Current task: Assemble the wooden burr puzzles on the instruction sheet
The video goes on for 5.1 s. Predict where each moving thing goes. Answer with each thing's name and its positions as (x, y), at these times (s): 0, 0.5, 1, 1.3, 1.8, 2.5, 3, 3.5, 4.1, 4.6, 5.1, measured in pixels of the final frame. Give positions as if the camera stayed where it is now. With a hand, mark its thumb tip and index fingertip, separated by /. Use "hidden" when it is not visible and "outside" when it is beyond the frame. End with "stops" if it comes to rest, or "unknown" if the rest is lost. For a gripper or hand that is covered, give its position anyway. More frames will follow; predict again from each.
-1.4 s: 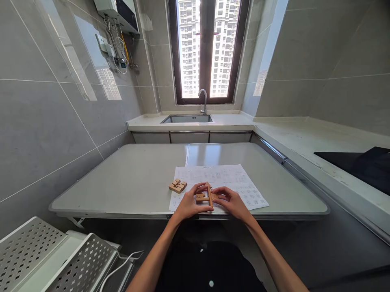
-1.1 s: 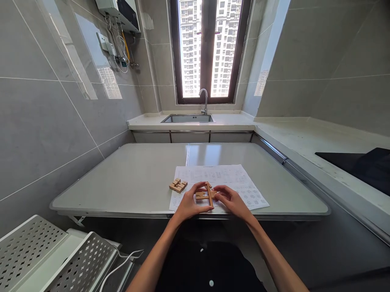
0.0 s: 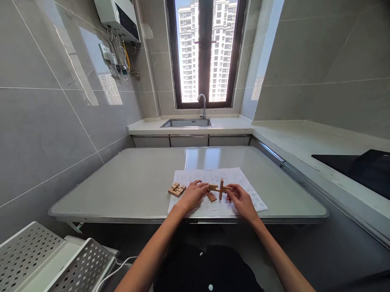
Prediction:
dark wooden cross burr puzzle: (221, 189) (222, 188) (222, 190) (221, 192) (221, 193) (221, 192) (219, 191) (219, 191) (223, 186) (232, 180) (236, 179)
dark notched wooden piece: (209, 195) (208, 192) (203, 175) (212, 181) (219, 185) (219, 188) (217, 190) (217, 190) (222, 186) (232, 180) hidden
left hand: (205, 194)/(213, 191) (206, 194)/(204, 195) (200, 174)/(198, 178) (212, 173)/(211, 181) (220, 175)/(219, 184) (220, 179)/(217, 187) (226, 198)/(220, 181) (225, 203)/(218, 182) (222, 198)/(214, 180) (220, 194)/(215, 184) (221, 197)/(219, 188)
right hand: (227, 190)/(227, 187) (229, 189)/(228, 187) (228, 190)/(226, 188) (227, 192)/(224, 189) (226, 192)/(223, 191) (225, 193)/(223, 191) (225, 192)/(224, 190) (226, 191)/(224, 190) (229, 187)/(230, 188) (236, 180)/(240, 183) unknown

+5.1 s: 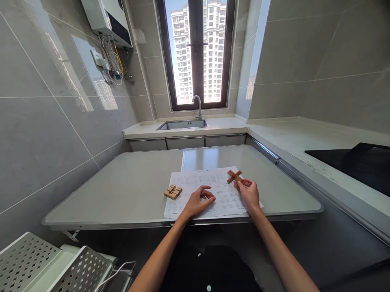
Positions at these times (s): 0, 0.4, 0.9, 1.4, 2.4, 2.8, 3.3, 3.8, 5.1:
light notched wooden piece: (169, 191) (169, 191) (172, 190) (173, 189) (198, 201) (195, 202) (192, 198) (194, 198) (198, 204)
light notched wooden piece: (176, 193) (176, 193) (178, 194) (179, 191) (206, 201) (206, 200) (208, 194) (201, 197) (200, 200)
light notched wooden piece: (172, 192) (172, 192) (175, 192) (176, 190) (202, 201) (200, 204) stops
left hand: (216, 198)/(214, 189) (213, 196)/(214, 191) (181, 193)/(173, 184) (182, 190)/(176, 182) (210, 213)/(204, 190) (203, 211)/(196, 196) (198, 206)/(193, 191) (196, 206)/(193, 191) (195, 201)/(197, 196)

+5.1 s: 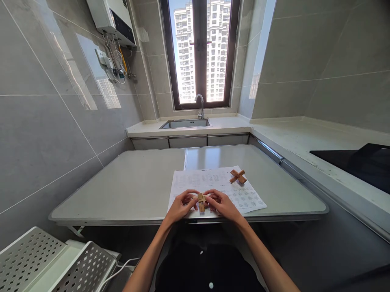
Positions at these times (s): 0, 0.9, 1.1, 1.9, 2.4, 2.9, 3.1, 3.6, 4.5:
light notched wooden piece: (201, 202) (199, 198) (199, 198) (190, 191) (192, 193) stops
light notched wooden piece: (203, 198) (201, 196) (201, 196) (192, 190) (194, 191) stops
left hand: (199, 199)/(201, 195) (204, 211)/(201, 194) (204, 212)/(200, 194) (197, 198)/(192, 186) (199, 201)/(193, 187) (200, 205)/(197, 189) (201, 206)/(198, 189) (201, 206)/(198, 190) (200, 204)/(195, 187)

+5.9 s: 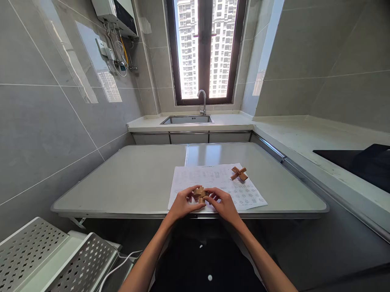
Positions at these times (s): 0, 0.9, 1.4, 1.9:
light notched wooden piece: (199, 194) (199, 191) (229, 179) (229, 175)
light notched wooden piece: (200, 192) (200, 191) (229, 179) (229, 175)
light notched wooden piece: (202, 195) (201, 193) (230, 180) (229, 175)
left hand: (205, 205)/(202, 186) (202, 203)/(200, 183) (201, 199)/(201, 187) (200, 197)/(200, 190)
right hand: (206, 196)/(204, 191) (207, 191)/(207, 199) (231, 179)/(233, 186) (230, 179)/(234, 190)

